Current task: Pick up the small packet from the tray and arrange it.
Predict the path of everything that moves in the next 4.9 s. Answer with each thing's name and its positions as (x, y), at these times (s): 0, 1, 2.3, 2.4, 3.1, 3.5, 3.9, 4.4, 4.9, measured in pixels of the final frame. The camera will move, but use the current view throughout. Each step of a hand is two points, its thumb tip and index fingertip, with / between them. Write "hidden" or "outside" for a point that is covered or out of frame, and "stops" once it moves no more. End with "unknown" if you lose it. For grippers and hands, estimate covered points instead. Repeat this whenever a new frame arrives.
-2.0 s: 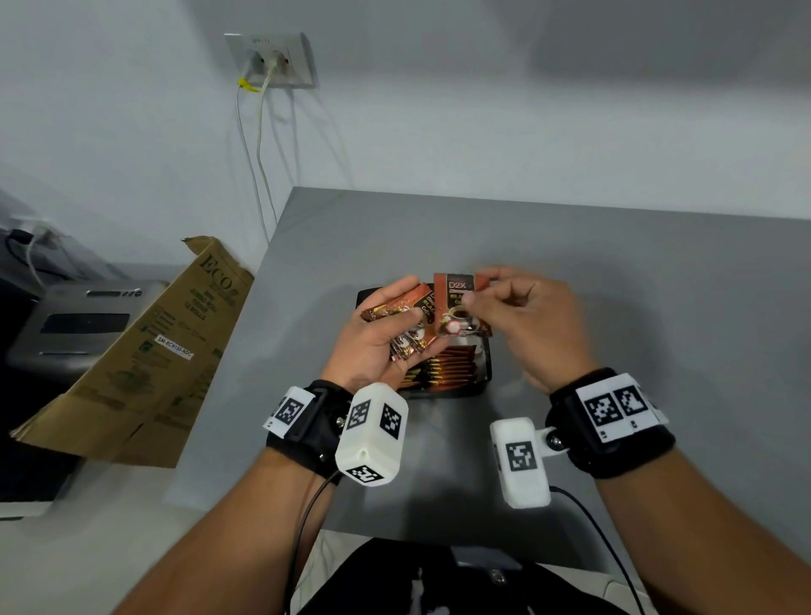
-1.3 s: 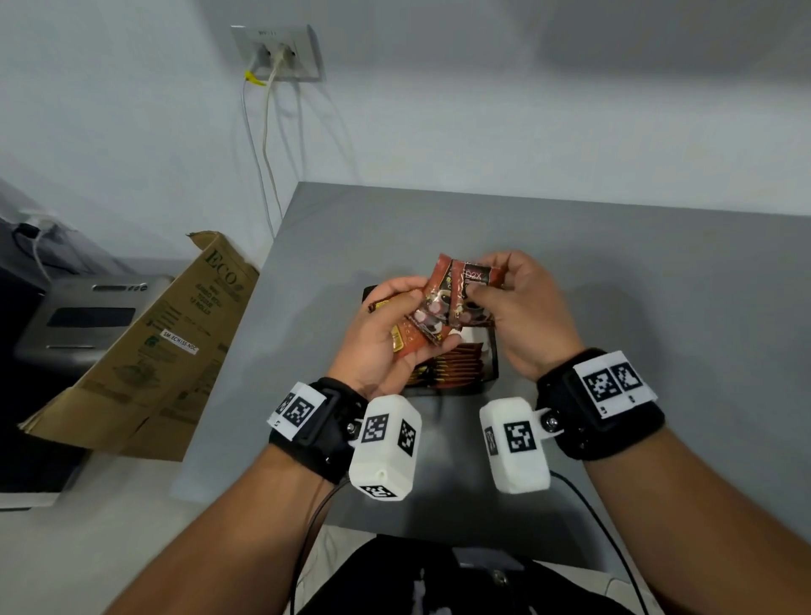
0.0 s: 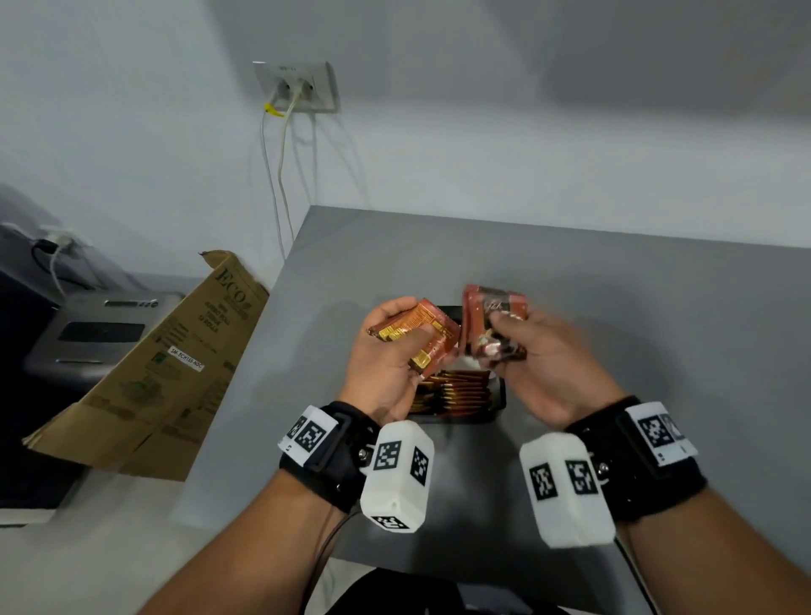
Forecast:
bunch of orange coffee packets: (418, 335) (426, 340) (437, 335) (442, 335) (440, 337) (444, 332) (437, 320) (428, 324) (426, 337)
orange coffee packet: (495, 322) (483, 337) (492, 335) (478, 336) (479, 333) (488, 329) (476, 320) hidden hidden
left hand: (435, 333)/(423, 305) (433, 345)/(420, 315) (438, 340)/(426, 316) (446, 340)/(450, 314) (436, 352)/(439, 309) (420, 329)/(431, 313) (418, 321)/(426, 308) (448, 309)/(453, 291) (451, 346)/(458, 307)
right hand: (492, 318)/(475, 311) (473, 333)/(457, 320) (484, 326)/(462, 318) (471, 328)/(453, 322) (468, 325)/(451, 319) (477, 320)/(460, 316) (474, 324)/(470, 282) (438, 333)/(459, 245) (412, 393)/(410, 279)

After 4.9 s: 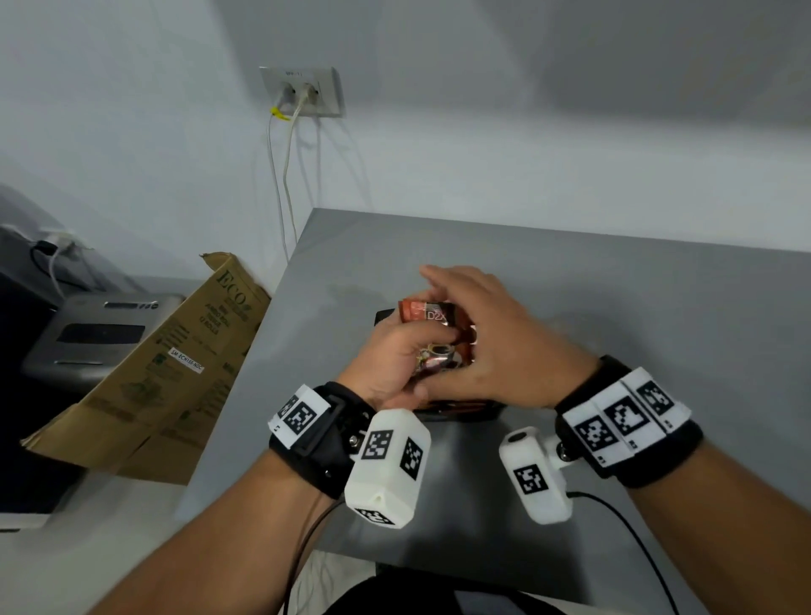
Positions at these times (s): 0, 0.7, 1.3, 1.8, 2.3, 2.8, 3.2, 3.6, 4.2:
bunch of orange coffee packets: (433, 332) (367, 300) (365, 310) (370, 312) (396, 305) (355, 304) (348, 317) (358, 323) (362, 303)
orange coffee packet: hidden (467, 283) (465, 312) (465, 312) (465, 312) (465, 312) hidden hidden hidden
orange coffee packet: hidden hidden hidden hidden (401, 294) (424, 298) (429, 315) (430, 314) hidden
left hand: (457, 341)/(464, 304) (393, 290)/(384, 271) (386, 303)/(381, 291) (384, 312)/(390, 289) (425, 316)/(416, 276) (376, 295)/(363, 280) (369, 310)/(360, 295) (360, 319)/(364, 295) (388, 315)/(381, 270)
right hand: (420, 386)/(418, 275) (488, 271)/(480, 271) (483, 301)/(474, 304) (476, 290)/(469, 276) (416, 290)/(408, 274) (444, 282)/(433, 288) (449, 300)/(436, 307) (445, 299)/(437, 303) (378, 287)/(363, 277)

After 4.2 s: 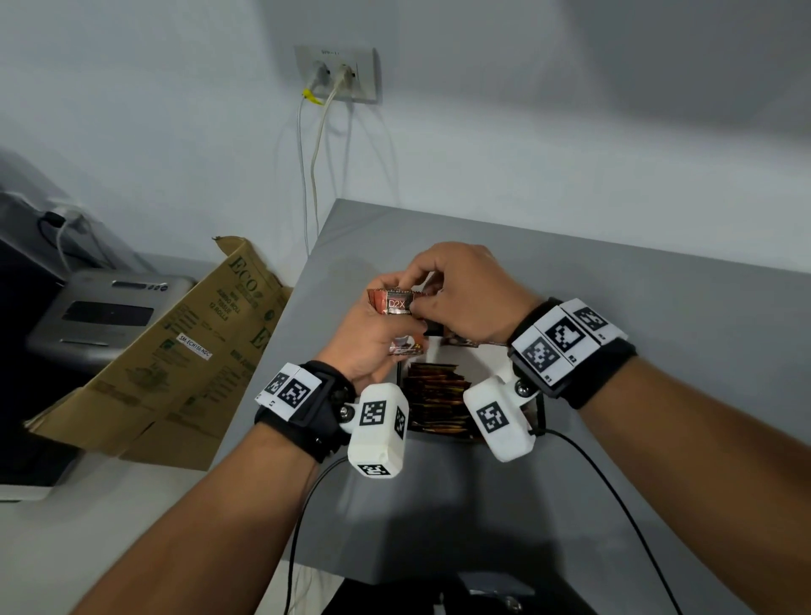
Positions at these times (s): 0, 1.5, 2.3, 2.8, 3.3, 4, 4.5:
bunch of orange coffee packets: (397, 318) (359, 330) (374, 320) (386, 331) (409, 292) (408, 296) (399, 296)
orange coffee packet: (395, 304) (422, 328) (429, 333) stops
orange coffee packet: hidden hidden hidden hidden (467, 303) (466, 334) (464, 333)
left hand: (426, 334)/(418, 282) (371, 331)/(361, 299) (394, 324)/(388, 295) (397, 340)/(397, 305) (443, 306)/(427, 273) (419, 325)/(426, 286) (408, 309)/(418, 287)
right hand: (416, 303)/(401, 291) (440, 311)/(429, 306) (518, 324)/(509, 324) (518, 321)/(510, 312) (476, 292)/(472, 285) (486, 322)/(478, 324) (478, 320)/(472, 319)

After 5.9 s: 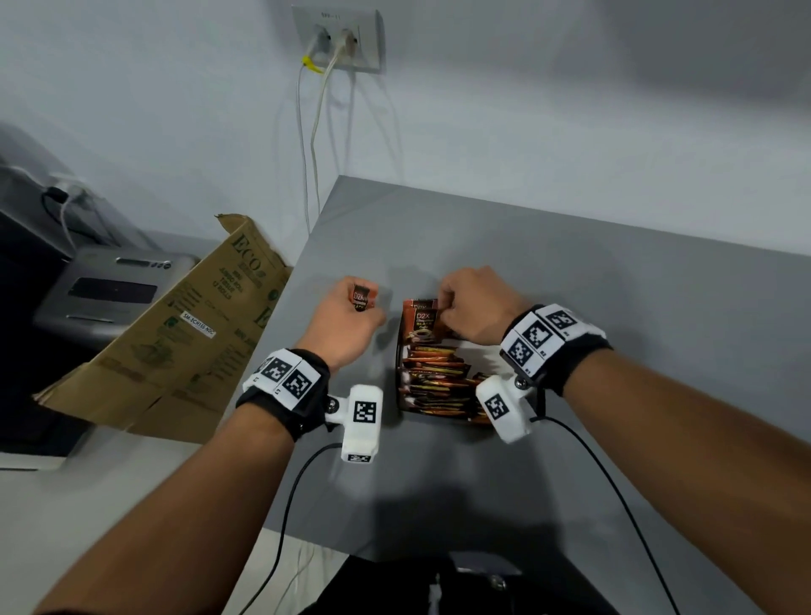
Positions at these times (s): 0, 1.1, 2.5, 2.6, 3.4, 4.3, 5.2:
orange coffee packet: hidden (493, 268) (515, 310) (515, 310) hidden hidden hidden
stack of orange coffee packets: (431, 356) (431, 356) (428, 344) (428, 344) (448, 323) (455, 292) (444, 306)
left hand: (383, 313)/(379, 290) (420, 294)/(414, 262) (422, 362)/(421, 324) (421, 363)/(420, 323) (425, 357)/(418, 316) (464, 283)/(470, 273) (464, 295)/(459, 261)
right hand: (448, 309)/(444, 314) (500, 263)/(497, 253) (429, 359)/(428, 335) (432, 360)/(429, 336) (463, 331)/(457, 312) (468, 301)/(460, 289) (452, 322)/(459, 276)

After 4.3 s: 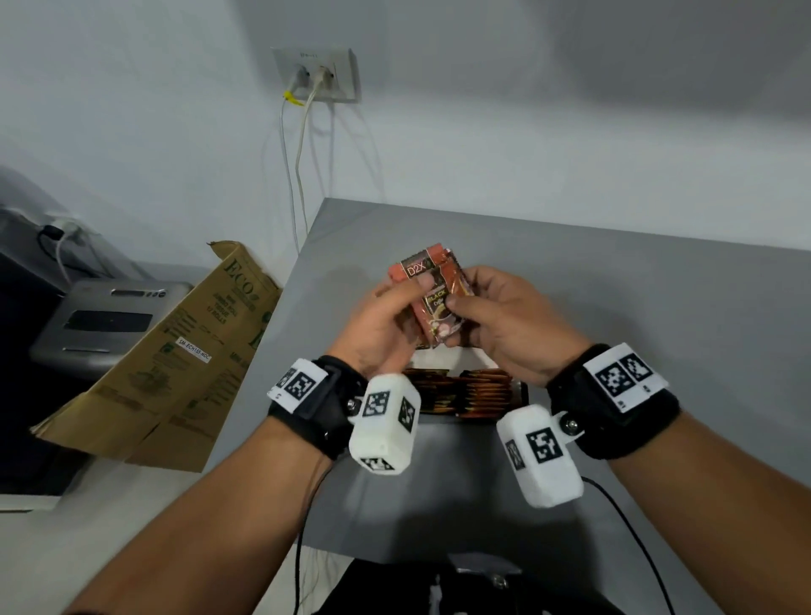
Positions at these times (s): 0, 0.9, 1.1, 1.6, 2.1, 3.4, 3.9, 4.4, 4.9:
stack of orange coffee packets: (432, 293) (424, 308) (432, 310) (446, 329) (448, 337) (478, 317) (480, 320) (469, 314) (456, 328)
left hand: (438, 283)/(445, 275) (440, 295)/(435, 265) (429, 281)/(443, 282) (450, 319)/(449, 301) (437, 330)/(435, 308) (430, 327)/(437, 294) (431, 333)/(442, 309) (431, 305)/(437, 314) (450, 325)/(443, 285)
right hand: (444, 299)/(436, 289) (429, 319)/(434, 277) (456, 311)/(467, 296) (464, 327)/(451, 313) (494, 330)/(478, 309) (509, 304)/(495, 291) (507, 303)/(486, 297) (489, 301)/(474, 292) (475, 325)/(457, 316)

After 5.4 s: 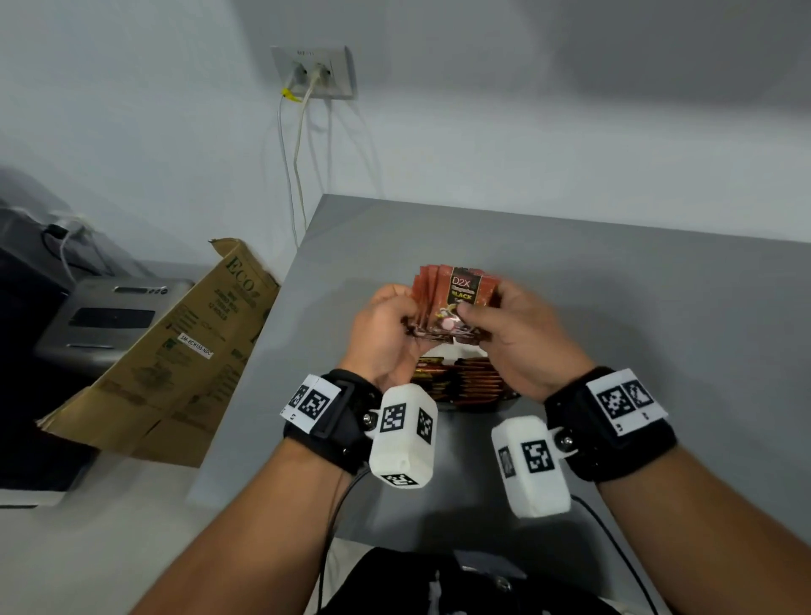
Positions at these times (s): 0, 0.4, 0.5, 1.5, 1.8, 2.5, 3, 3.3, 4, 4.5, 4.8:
stack of orange coffee packets: (450, 303) (435, 309) (434, 314) (426, 315) (381, 307) (384, 315) (422, 305) (365, 299) (365, 317) (379, 303) (327, 304)
orange coffee packet: hidden hidden hidden (435, 312) (486, 280) (483, 317) (483, 324) (483, 324) hidden hidden hidden
orange coffee packet: hidden hidden hidden hidden hidden hidden (434, 299) (442, 293) (443, 314) (442, 319) (441, 323)
orange coffee packet: hidden hidden hidden hidden hidden hidden hidden hidden hidden (385, 298) (407, 307)
left hand: (420, 311)/(423, 300) (446, 313)/(457, 296) (446, 319)/(457, 290) (463, 338)/(439, 282) (408, 307)/(394, 274) (402, 321)/(395, 292) (452, 333)/(435, 282) (391, 301)/(375, 273) (378, 330)/(377, 298) (406, 329)/(393, 283) (353, 321)/(340, 285)
right hand: (455, 309)/(452, 284) (433, 320)/(452, 243) (427, 367)/(422, 261) (447, 311)/(445, 309) (508, 277)/(506, 272) (501, 313)/(493, 307) (449, 293)/(447, 276) (453, 279)/(444, 276) (461, 300)/(447, 303) (397, 301)/(392, 292) (426, 288)/(418, 291)

